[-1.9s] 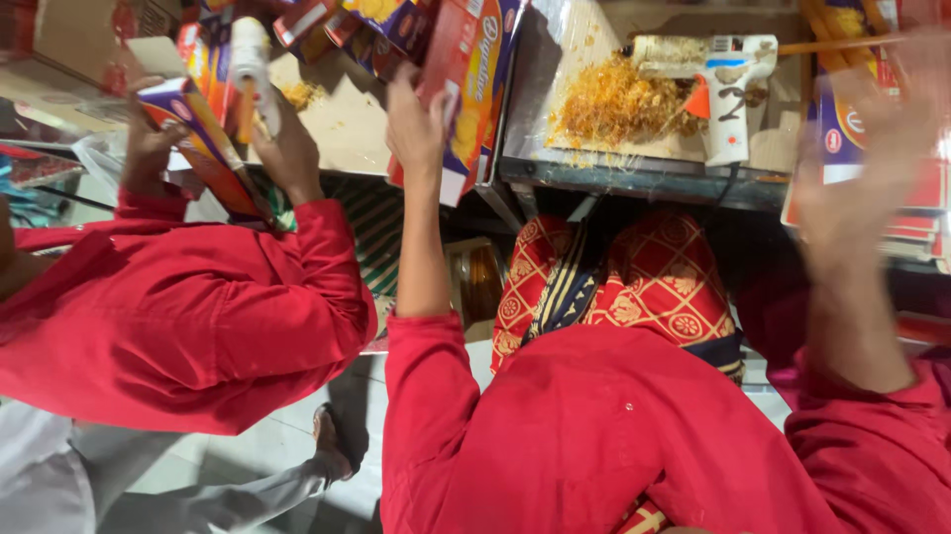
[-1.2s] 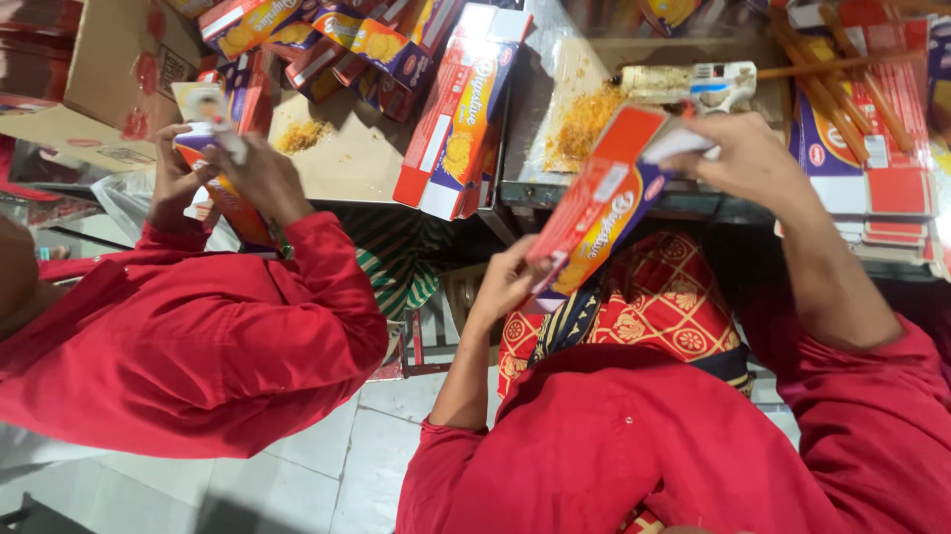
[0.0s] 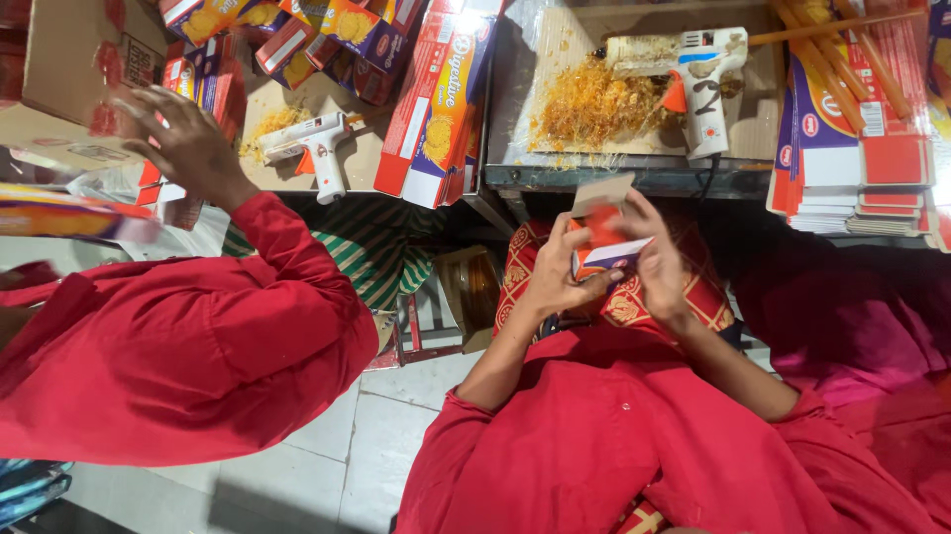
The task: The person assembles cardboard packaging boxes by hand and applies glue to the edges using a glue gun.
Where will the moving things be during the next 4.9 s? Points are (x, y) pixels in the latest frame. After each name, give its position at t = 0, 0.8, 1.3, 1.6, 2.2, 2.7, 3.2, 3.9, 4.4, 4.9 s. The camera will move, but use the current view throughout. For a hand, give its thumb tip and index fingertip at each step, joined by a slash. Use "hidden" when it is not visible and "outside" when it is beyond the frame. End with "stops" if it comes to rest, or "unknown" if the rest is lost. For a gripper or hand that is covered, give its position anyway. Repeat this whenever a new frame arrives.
white hot glue gun marked 2: (692, 65) (691, 65) (678, 61) (694, 117) (663, 156) (666, 156) (703, 78) (703, 50) stops
Digestive biscuit carton: (603, 243) (549, 225) (546, 217) (574, 207) (586, 213) (581, 207) (571, 210) (580, 220) (659, 175) hidden
Digestive biscuit carton: (437, 98) (437, 98) (437, 98) (437, 98) (437, 98) (437, 98) (437, 98) (437, 98) (437, 98) (438, 72)
left hand: (615, 277)/(598, 234) (572, 235)/(522, 206) (569, 207)/(519, 177) (600, 191)/(558, 155) (610, 196)/(576, 155) (607, 196)/(569, 157) (576, 185)/(549, 158) (585, 206)/(560, 182) (548, 173)/(533, 131) (435, 112)/(383, 83)
right hand: (649, 253)/(623, 208) (689, 112)/(691, 115) (660, 81)/(654, 72) (673, 138)/(664, 132) (645, 185)/(635, 180) (648, 186)/(645, 177) (704, 88)/(684, 103) (603, 203)/(595, 168) (687, 196)/(716, 140) outside

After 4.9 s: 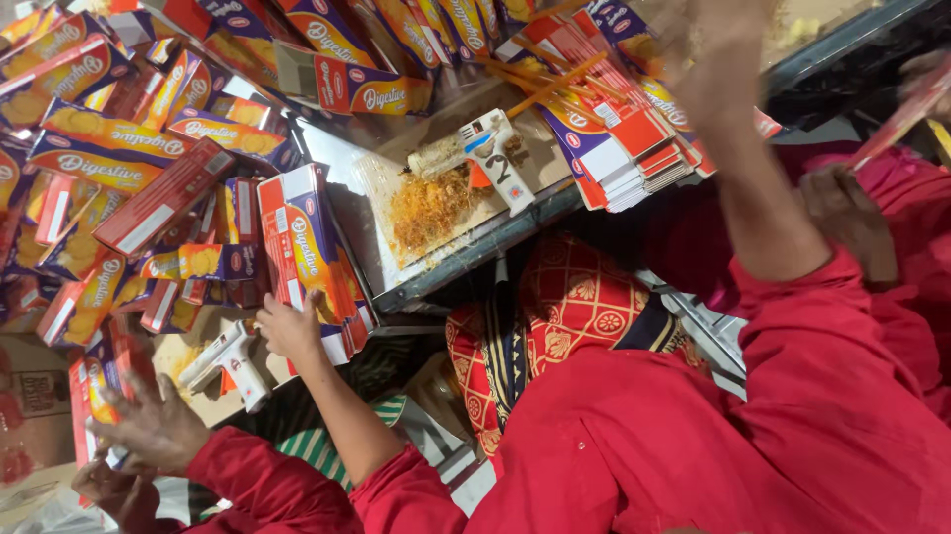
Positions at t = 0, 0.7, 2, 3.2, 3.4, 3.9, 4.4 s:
white hot glue gun marked 2: (475, 151) (475, 151) (475, 151) (475, 151) (475, 151) (470, 171) (470, 214)
Digestive biscuit carton: (306, 261) (389, 275) (507, 307) (508, 298) (490, 308) (443, 333) (442, 314)
left hand: (319, 294)/(264, 297) (386, 330)/(372, 316) (513, 374)/(486, 290) (535, 311)/(477, 291) (510, 307)/(457, 301) (458, 314)/(407, 319) (459, 298)/(409, 301)
right hand: (636, 51)/(631, 33) (497, 224)/(488, 195) (554, 338)/(534, 314) (505, 277)/(505, 248) (524, 226)/(532, 191) (489, 152)/(469, 165) (487, 230)/(481, 229)

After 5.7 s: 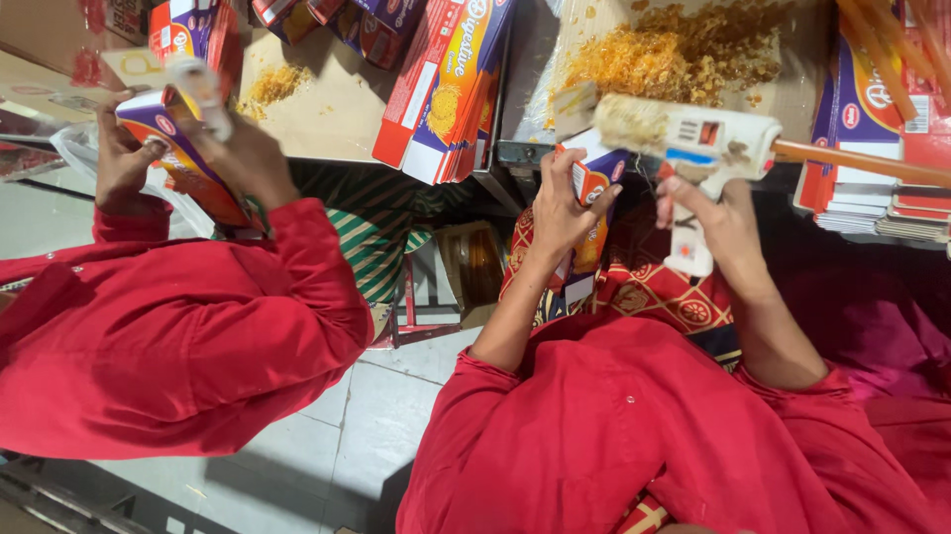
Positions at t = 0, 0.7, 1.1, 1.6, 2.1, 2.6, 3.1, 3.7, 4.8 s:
white hot glue gun marked 2: (692, 151) (694, 55) (708, 42) stops
Digestive biscuit carton: (588, 199) (589, 206) (586, 211) (697, 150) hidden hidden hidden hidden hidden
Digestive biscuit carton: (446, 77) (446, 77) (446, 77) (446, 77) (439, 23) (630, 123) (617, 202) (650, 221) (618, 206)
left hand: (616, 189)/(575, 152) (595, 191)/(573, 157) (594, 191)/(563, 165) (542, 157)/(527, 113) (413, 79)/(353, 52) (552, 203)/(544, 167) (595, 220)/(591, 185) (614, 295)/(637, 203) (644, 232)/(608, 179)
right hand: (679, 180)/(673, 174) (678, 123)/(696, 84) (608, 187)/(603, 153) (726, 179)/(778, 109) outside (667, 102)/(706, 36) (674, 132)/(692, 74) (687, 233)/(671, 223) (657, 189)/(642, 154)

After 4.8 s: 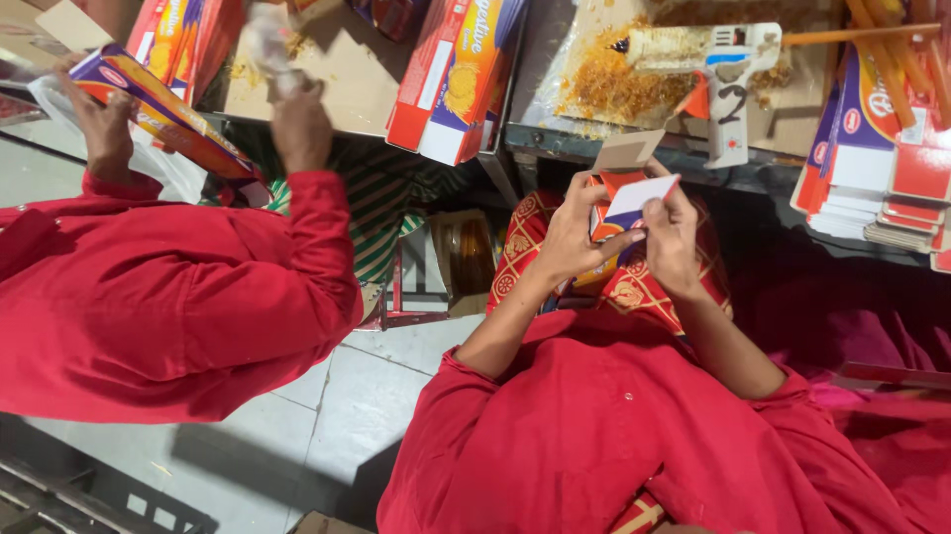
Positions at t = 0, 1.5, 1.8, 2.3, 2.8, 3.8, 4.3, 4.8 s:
white hot glue gun marked 2: (716, 62) (719, 100) (690, 179) (692, 174) (739, 150) (766, 38) stops
Digestive biscuit carton: (618, 211) (561, 192) (589, 203) (596, 200) (594, 198) (607, 216) (718, 170) hidden
Digestive biscuit carton: (455, 62) (455, 62) (455, 62) (455, 62) (455, 62) (455, 62) (455, 62) (449, 21)
left hand: (639, 238)/(608, 183) (587, 189)/(535, 153) (617, 192)/(576, 149) (625, 197)/(584, 152) (619, 194)/(575, 151) (611, 208)/(587, 172) (577, 168)/(560, 130) (437, 77)/(378, 36)
right hand: (657, 196)/(643, 161) (689, 128)/(673, 119) (663, 212)/(655, 194) (662, 206)/(656, 200) (703, 174)/(696, 169) (629, 205)/(625, 171) (737, 204)/(803, 153) unknown

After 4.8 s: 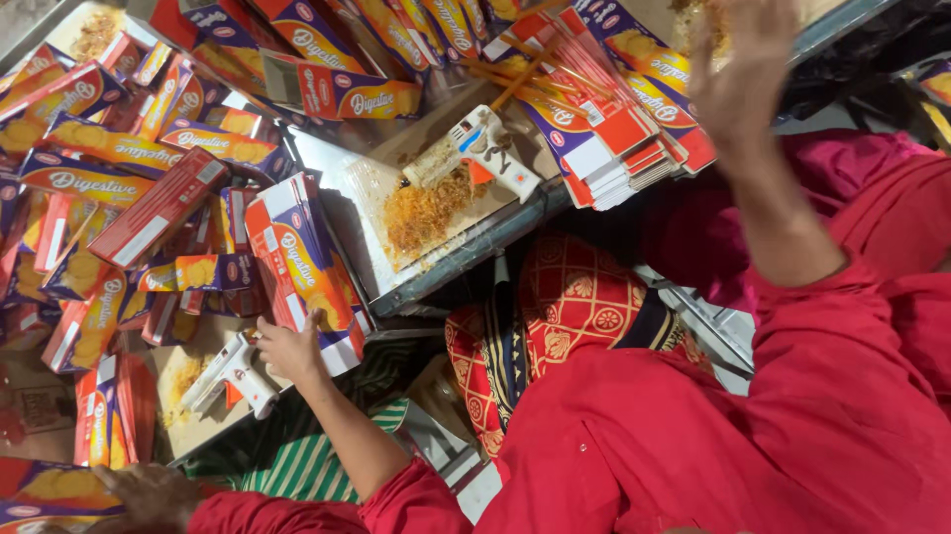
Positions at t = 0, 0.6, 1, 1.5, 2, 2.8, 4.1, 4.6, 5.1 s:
white hot glue gun marked 2: (470, 145) (470, 145) (470, 145) (470, 145) (470, 145) (470, 145) (500, 168) (508, 190) (517, 213)
Digestive biscuit carton: (303, 273) (435, 288) (509, 313) (506, 320) (521, 342) (484, 345) (475, 326) (447, 329) (462, 307)
left hand: (321, 312)/(261, 319) (442, 341)/(424, 321) (499, 333)/(488, 316) (494, 353)/(483, 331) (539, 427)/(516, 322) (478, 361)/(448, 302) (503, 328)/(445, 325) (463, 328)/(413, 312) (478, 303)/(424, 292)

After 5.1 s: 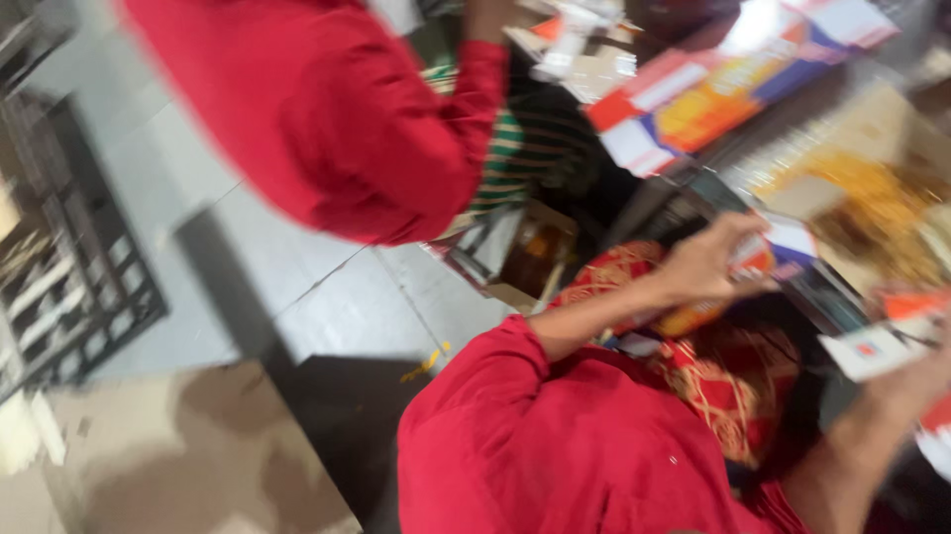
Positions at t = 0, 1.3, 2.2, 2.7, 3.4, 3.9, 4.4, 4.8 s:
white hot glue gun marked 2: (909, 304) (893, 319) outside stops
Digestive biscuit carton: (746, 267) (734, 277) (739, 291) outside hidden hidden hidden hidden
Digestive biscuit carton: (728, 86) (728, 86) (728, 86) (728, 86) (728, 86) (728, 86) (728, 86) (677, 62)
assembled Digestive biscuit carton: (890, 120) (890, 120) (890, 120) (890, 120) (872, 111) hidden hidden hidden
left hand: (772, 288)/(762, 221) (763, 291)/(755, 232) (757, 289)/(758, 250) (728, 199)/(731, 167) (773, 114)/(768, 96) unknown
right hand: outside (855, 321)/(842, 315) (763, 299)/(785, 267) (920, 385)/outside outside outside outside outside

